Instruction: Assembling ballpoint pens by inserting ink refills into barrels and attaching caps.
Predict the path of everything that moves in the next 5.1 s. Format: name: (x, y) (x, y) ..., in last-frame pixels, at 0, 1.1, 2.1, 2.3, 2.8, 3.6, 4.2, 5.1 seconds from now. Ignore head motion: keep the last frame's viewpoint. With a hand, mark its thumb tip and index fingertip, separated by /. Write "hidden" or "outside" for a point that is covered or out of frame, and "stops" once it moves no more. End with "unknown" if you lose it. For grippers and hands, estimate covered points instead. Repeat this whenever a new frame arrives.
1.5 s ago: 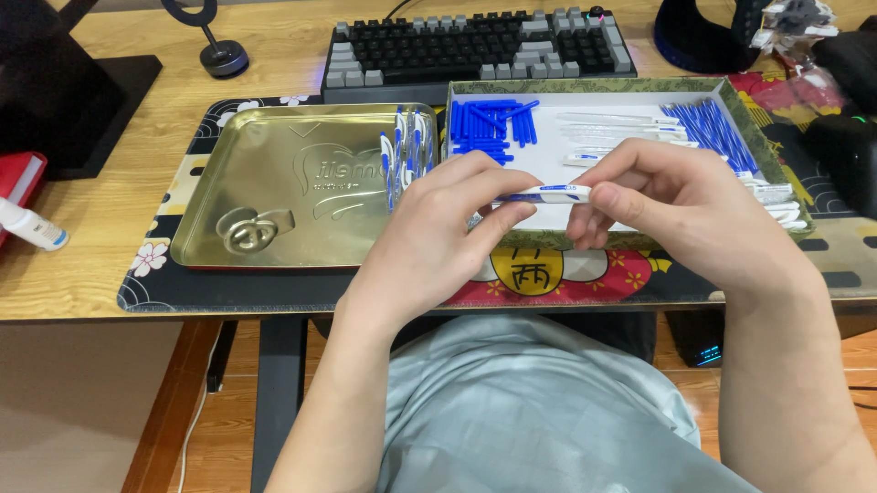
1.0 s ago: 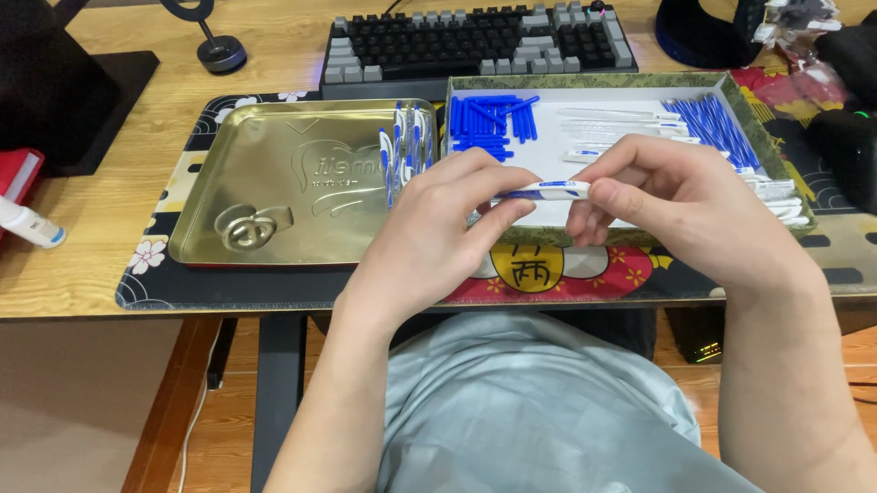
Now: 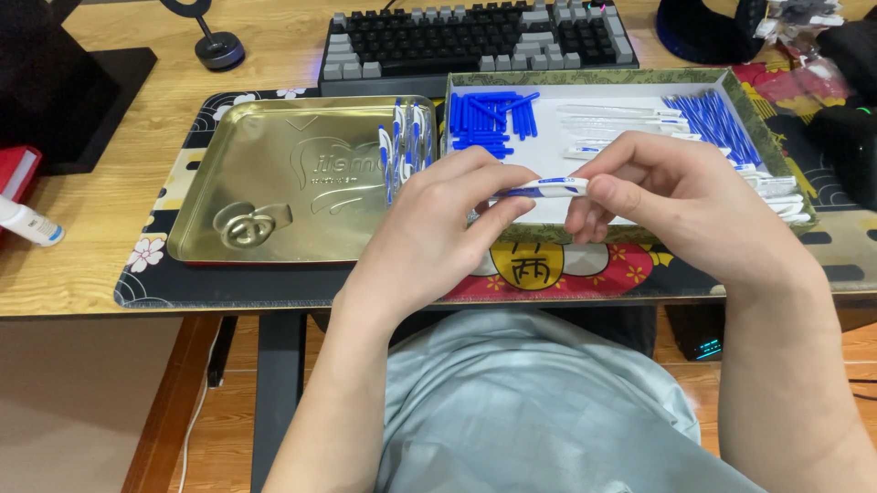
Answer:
assembled blue and white ballpoint pen: (522, 190) (513, 201) (430, 142) (264, 120) (234, 144) (354, 162) (361, 171) (367, 159)
left hand: (525, 204)/(534, 190) (517, 208)/(529, 199) (440, 151)/(447, 140) (269, 119)/(274, 116) (227, 157)/(230, 134) (371, 158)/(360, 193) (384, 168)/(378, 179) (367, 166)/(373, 189)
right hand: (589, 183)/(572, 195) (574, 217)/(564, 216) (649, 144)/(612, 181) (644, 142)/(615, 181) (624, 161)/(602, 190) (622, 171)/(600, 192) stops

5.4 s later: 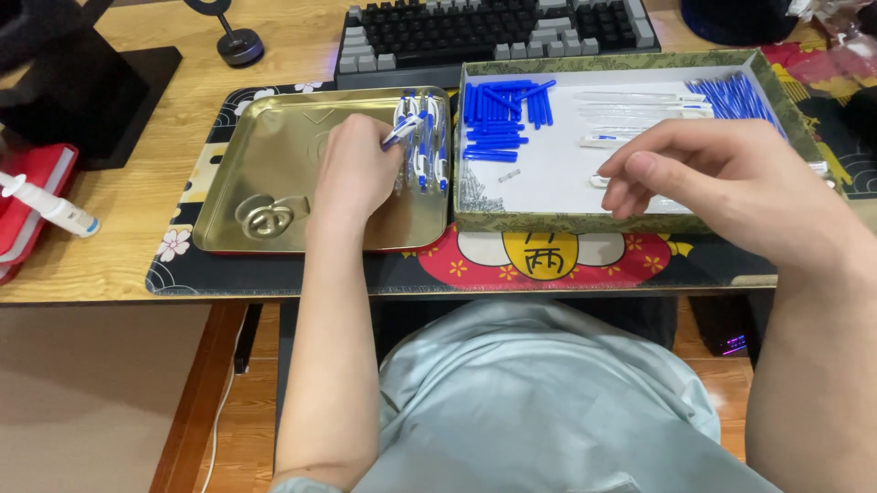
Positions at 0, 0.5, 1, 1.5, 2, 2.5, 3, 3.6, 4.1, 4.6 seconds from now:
assembled blue and white ballpoint pen: (385, 141) (309, 97) (290, 116) (335, 151) (345, 153) (360, 146) (374, 141) stops
clear pen barrel with white clip: hidden hidden hidden hidden hidden hidden hidden hidden (611, 69) (430, 62)
left hand: (385, 150)/(383, 173) (315, 77)/(333, 92) (285, 114)/(278, 111) (323, 159)/(317, 167) (339, 164)/(337, 161) (359, 151)/(357, 189) (388, 152)/(384, 151) (390, 150)/(380, 130) (511, 139)/(510, 101) (424, 102)/(404, 92)
right hand: (628, 164)/(606, 185) (624, 165)/(602, 191) (619, 166)/(598, 186) (622, 165)/(597, 185) (625, 165)/(601, 183) (655, 133)/(649, 149) (662, 149)/(667, 131) (671, 138)/(669, 141) (581, 95)/(585, 85) (507, 205)/(501, 195)

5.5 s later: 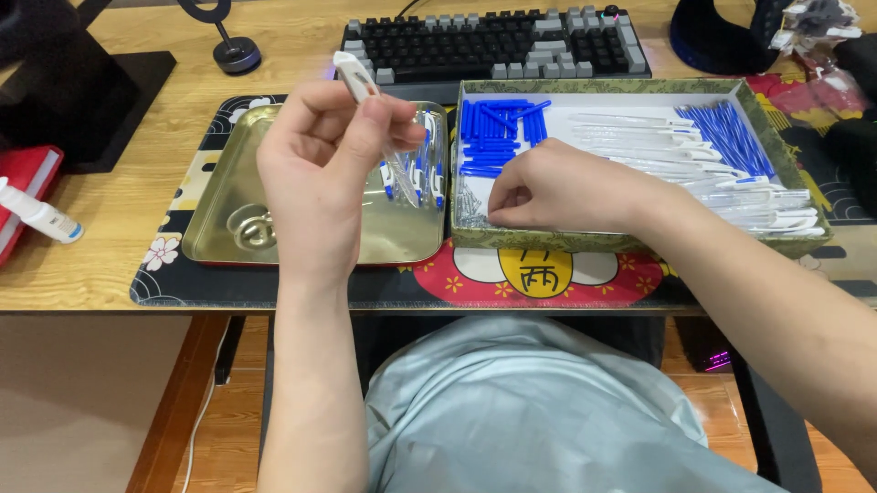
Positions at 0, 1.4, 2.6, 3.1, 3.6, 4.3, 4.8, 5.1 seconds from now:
clear pen barrel with white clip: (382, 134) (478, 181) (468, 175) (461, 173) (476, 185) (484, 191) (445, 171) (447, 173)
small metal spring: (491, 219) (533, 148) hidden hidden hidden hidden hidden hidden
thin blue ink refill: hidden hidden hidden (741, 107) (614, 152) (620, 137) hidden hidden
left hand: (377, 103)/(373, 107) (522, 168)/(529, 150) (512, 154)/(523, 137) (505, 155)/(517, 137) (525, 171)/(532, 169) (541, 177)/(543, 160) (501, 147)/(491, 90) (504, 153)/(498, 98)
right hand: (495, 217)/(501, 227) (546, 140)/(547, 151) (712, 134)/(740, 125) (745, 107)/(751, 117) (609, 163)/(596, 164) (605, 148)/(596, 157) (553, 156)/(541, 150) (527, 225)/(527, 221)

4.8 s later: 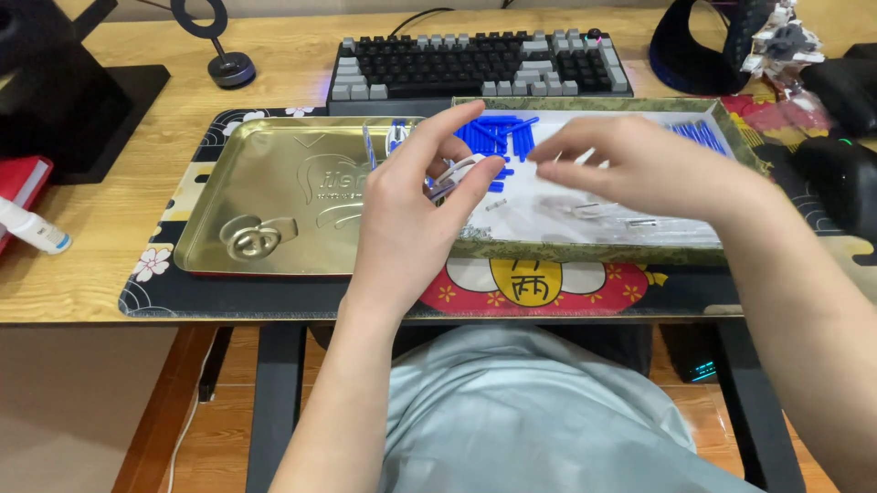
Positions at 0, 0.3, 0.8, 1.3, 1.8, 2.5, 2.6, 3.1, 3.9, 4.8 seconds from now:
clear pen barrel with white clip: (440, 186) (442, 188) (447, 188) (443, 190) (430, 189) (434, 190) (437, 191) (423, 188) (470, 207) (492, 218)
blue plastic pen plunger tube: hidden hidden hidden hidden hidden hidden hidden (556, 144) (591, 163) (598, 182)
left hand: (493, 164)/(483, 110) (496, 170)/(490, 118) (497, 175)/(501, 152) (493, 179)/(495, 166) (484, 173)/(483, 160) (486, 174)/(489, 161) (488, 175)/(490, 165) (476, 168)/(478, 161) (523, 184)/(538, 177) (553, 205)/(562, 188)
right hand: (542, 172)/(530, 167) (518, 238)/(517, 234) (509, 194)/(510, 196) (492, 178)/(493, 165) (538, 155)/(558, 188) (558, 159)/(547, 167) (558, 161)/(548, 168) (560, 163)/(555, 146) (597, 167)/(567, 155) (562, 197)/(562, 187)

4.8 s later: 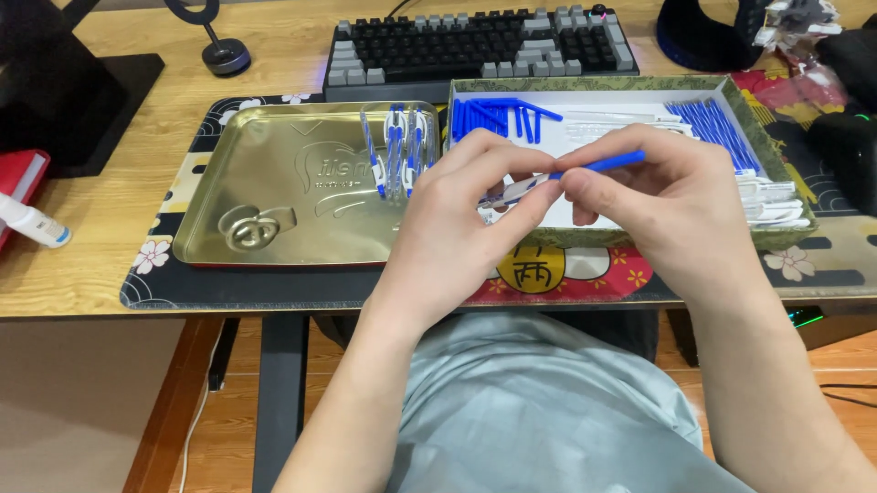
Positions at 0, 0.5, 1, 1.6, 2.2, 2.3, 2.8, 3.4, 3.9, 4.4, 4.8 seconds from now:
clear pen barrel with white clip: (491, 203) (474, 198) (478, 199) (481, 201) (482, 198) (482, 198) (491, 197) (521, 174) (518, 174) (548, 195) (544, 182)
blue plastic pen plunger tube: (600, 164) (576, 153) (575, 161) (555, 172) (544, 176) (543, 175) (556, 178) (589, 159) (588, 159) hidden hidden
left hand: (553, 188)/(563, 170) (537, 178)/(547, 164) (545, 184)/(552, 166) (551, 184)/(557, 168) (542, 184)/(550, 156) (542, 186)/(550, 157) (554, 193)/(556, 159) (531, 185)/(530, 166) (531, 185)/(530, 163) (563, 204)/(559, 191) (566, 193)/(558, 177)
right hand: (563, 181)/(564, 170) (623, 137)/(613, 129) (615, 149)/(607, 140) (574, 169)/(585, 170) (561, 183)/(557, 182) (561, 184)/(556, 183) (568, 181)/(560, 177) (605, 153)/(577, 151) (605, 156)/(563, 155) (624, 196)/(602, 190) (621, 142)/(619, 51)

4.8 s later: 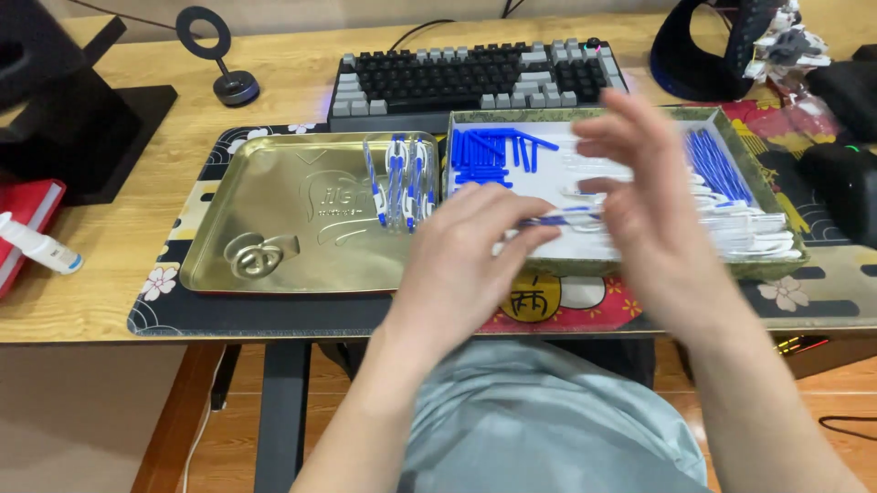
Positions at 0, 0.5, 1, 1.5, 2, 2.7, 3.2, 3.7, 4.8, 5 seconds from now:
clear pen barrel with white clip: (536, 220) (413, 179) (379, 187) (375, 180) (371, 184) (311, 193) (341, 192) (373, 176) (375, 176) hidden
left hand: (557, 232)/(549, 216) (433, 180)/(429, 171) (387, 188)/(388, 191) (387, 174)/(388, 182) (386, 178)/(389, 182) (297, 199)/(321, 199) (323, 207)/(317, 200) (380, 173)/(365, 204) (396, 168)/(384, 166) (418, 184)/(414, 162)
right hand: (605, 190)/(603, 103) (658, 151)/(660, 80) (638, 154)/(646, 93) (648, 154)/(660, 94) (638, 155)/(652, 96) (666, 146)/(683, 89) (668, 146)/(676, 94) (624, 195)/(621, 183) (623, 186)/(644, 205) (611, 189)/(614, 196)

